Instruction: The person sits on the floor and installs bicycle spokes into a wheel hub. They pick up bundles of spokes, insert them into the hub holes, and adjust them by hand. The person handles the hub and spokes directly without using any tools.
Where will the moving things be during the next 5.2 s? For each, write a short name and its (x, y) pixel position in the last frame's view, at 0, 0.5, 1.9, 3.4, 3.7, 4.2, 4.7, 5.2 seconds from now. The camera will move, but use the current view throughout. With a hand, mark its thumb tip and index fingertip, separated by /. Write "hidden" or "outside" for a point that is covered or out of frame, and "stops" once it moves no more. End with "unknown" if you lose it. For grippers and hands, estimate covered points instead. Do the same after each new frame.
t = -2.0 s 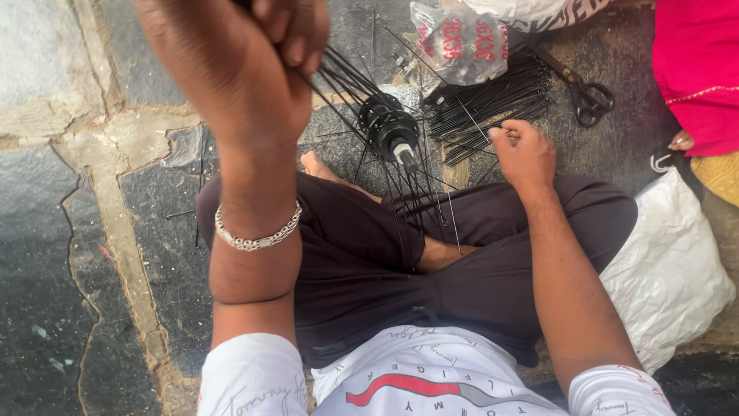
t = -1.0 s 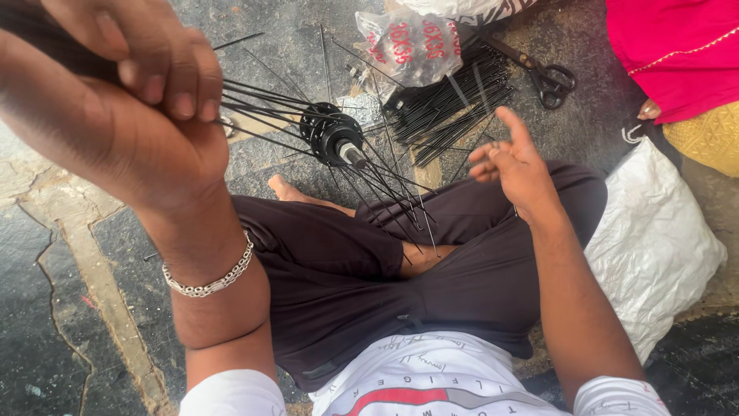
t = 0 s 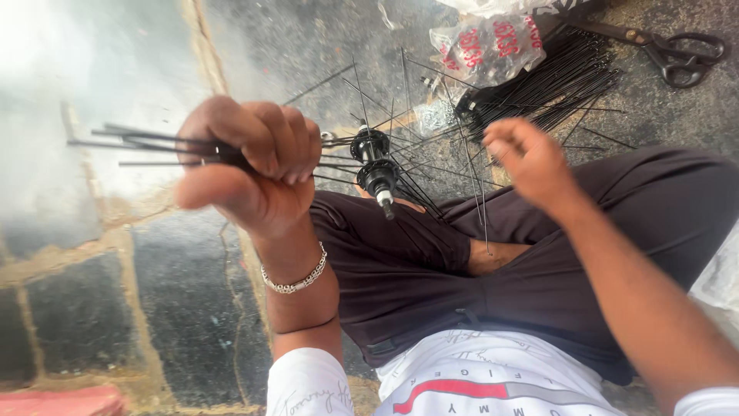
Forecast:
black wheel hub laced with spokes: (374, 164) (699, 263) (471, 85) (427, 161) (335, 255) (211, 340) (232, 341) (232, 341)
left hand: (176, 202)/(258, 164) outside/(265, 273) (397, 116)/(486, 81) (243, 165)/(270, 171) (157, 256)/(183, 260) (119, 351)/(137, 351) unknown
right hand: (492, 146)/(490, 134) (480, 186)/(460, 153) (576, 122)/(571, 57) (521, 212)/(546, 194) (434, 269)/(441, 230) (285, 325)/(265, 306) (278, 316)/(260, 302) (304, 331)/(291, 315)

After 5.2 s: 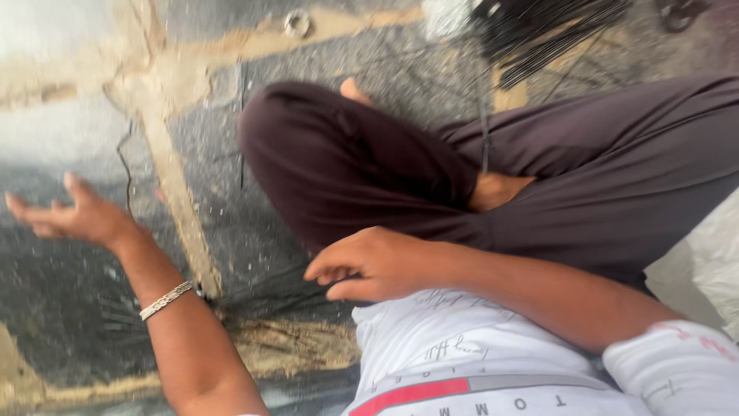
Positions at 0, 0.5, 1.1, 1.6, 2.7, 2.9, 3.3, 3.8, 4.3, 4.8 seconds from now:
bare black wheel hub: hidden (530, 25) (514, 10) (572, 8) (582, 26) (574, 40) (558, 86) (545, 68) (562, 62) (549, 69)
small clear plastic wrapper: hidden hidden (476, 8) (542, 5) (547, 53) (541, 55) (590, 57) hidden hidden hidden
left hand: (67, 180)/outside (499, 28)/outside (460, 109)/(479, 88) (462, 117)/(464, 113) (523, 69)/(535, 60) (517, 73)/(537, 59) (554, 57)/(576, 33) (464, 67)/(469, 65) outside (499, 111)/(501, 87)
right hand: (335, 292)/(315, 271) (517, 84)/(522, 65) (478, 48)/(498, 17) (530, 38)/outside (532, 80)/(584, 30) (548, 73)/(552, 50) (532, 74)/(512, 78) (546, 62)/(524, 80) (555, 64)/(532, 79) (535, 77)/(511, 84)

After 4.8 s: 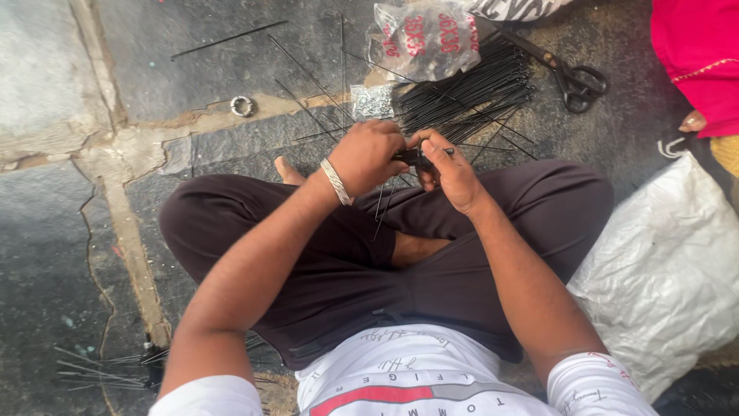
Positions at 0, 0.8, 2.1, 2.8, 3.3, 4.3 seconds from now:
bare black wheel hub: (416, 156) (363, 68) (366, 78) (370, 73) (379, 60) (385, 56)
pair of thin loose spokes: (381, 210) (381, 210) (391, 212) (560, 129) hidden hidden
left hand: (406, 170)/(404, 148) (381, 83)/(363, 67) (387, 77)/(382, 72) (384, 75)/(377, 77) (387, 73)/(380, 76) (392, 72)/(382, 72)
right hand: (429, 139)/(412, 144) (425, 175)/(429, 161) (402, 207)/(404, 200) (551, 127)/(535, 133) (505, 118)/(531, 132) (521, 110)/(521, 110)

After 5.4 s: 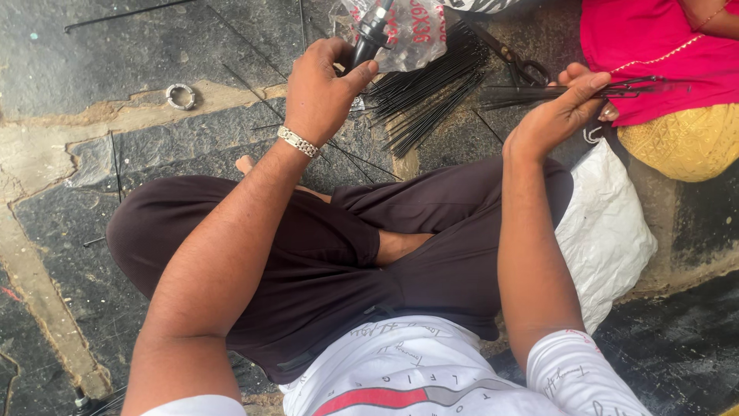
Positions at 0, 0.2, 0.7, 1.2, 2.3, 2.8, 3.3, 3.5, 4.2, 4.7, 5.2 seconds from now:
bare black wheel hub: (365, 46) (367, 51) (361, 45) (369, 74) (377, 85) (380, 89) (381, 90) (380, 89) (376, 84) (371, 80) (364, 77)
bundle of black spokes: (566, 91) (529, 95) (545, 100) (511, 88) (509, 88) (510, 89) (514, 93) (515, 93) (515, 94) (505, 98) (513, 96)
left hand: (374, 67)/(354, 61) (373, 70)/(356, 61) (371, 69)/(356, 57) (402, 87)/(399, 83) (415, 110)/(401, 93) (414, 109)/(398, 93) (417, 117)/(402, 98) (416, 117)/(400, 101) (404, 108)/(399, 98) (398, 105)/(396, 92) (389, 97)/(394, 88)
right hand: (596, 82)/(569, 76) (546, 78)/(524, 78) (572, 88)/(561, 79) (562, 77)/(549, 64) (556, 74)/(540, 61) (561, 77)/(543, 62) (567, 78)/(549, 62) (566, 81)/(550, 63) (569, 82)/(553, 58) (540, 87)/(527, 68) (562, 84)/(549, 70)

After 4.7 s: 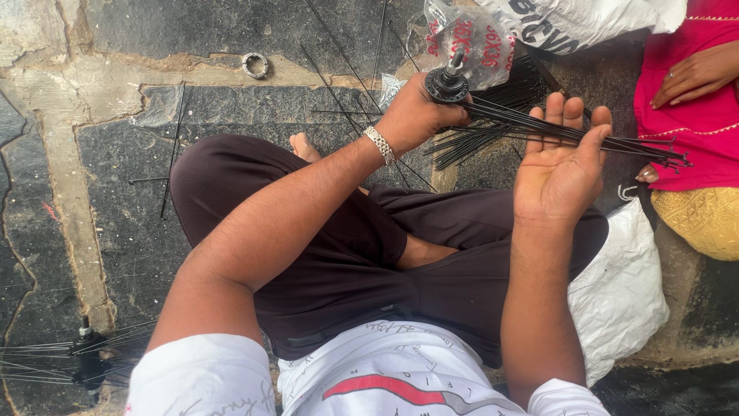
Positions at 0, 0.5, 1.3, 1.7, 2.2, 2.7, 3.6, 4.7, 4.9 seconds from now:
bare black wheel hub: (446, 89) (442, 85) (450, 105) (457, 113) (456, 122) (458, 125) (408, 81) (405, 35) (402, 39)
bundle of black spokes: (572, 134) (578, 134) (576, 137) (562, 143) (576, 162) (556, 163) (588, 116) (642, 135) (682, 127)
left hand: (466, 118)/(466, 106) (461, 109)/(467, 101) (475, 130)/(474, 125) (475, 146)/(467, 130) (479, 150)/(480, 139) (479, 155)/(477, 144) (427, 107)/(425, 103) (424, 36)/(427, 38) (416, 45)/(428, 39)
right hand: (612, 130)/(601, 110) (632, 133)/(621, 116) (619, 129)/(605, 115) (597, 131)/(582, 119) (615, 157)/(601, 142) (609, 166)/(595, 153) (595, 115)/(568, 115) (669, 109)/(630, 115) (700, 107)/(660, 119)

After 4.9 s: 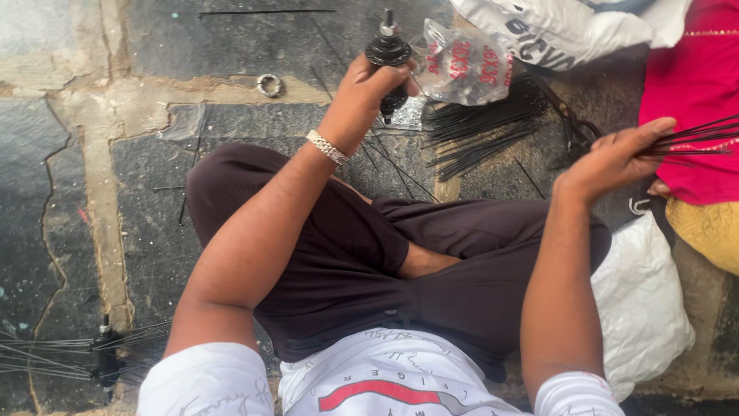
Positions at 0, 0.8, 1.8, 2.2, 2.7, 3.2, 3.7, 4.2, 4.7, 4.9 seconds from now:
bare black wheel hub: (389, 65) (404, 68) (433, 99) (438, 95) (444, 89) (444, 89) (435, 69) (444, 75) (448, 80) (446, 84)
bundle of black spokes: (652, 142) (707, 216) (652, 236) (580, 162) (551, 142) (543, 140) (581, 122) (557, 119) stops
left hand: (401, 69)/(412, 65) (411, 81)/(426, 62) (435, 124)/(444, 70) (442, 123)/(450, 80) (445, 119)/(457, 77) (445, 118)/(457, 83) (438, 92)/(445, 51) (442, 99)/(456, 56) (446, 105)/(463, 65) (447, 108)/(462, 68)
right hand: (666, 123)/(632, 136) outside/(711, 188) (604, 223)/(608, 219) (536, 149)/(558, 148) (505, 126)/(528, 120) (496, 124)/(515, 116) (535, 105)/(548, 100) (513, 104)/(536, 94) (499, 105)/(517, 99) (496, 103)/(516, 92)

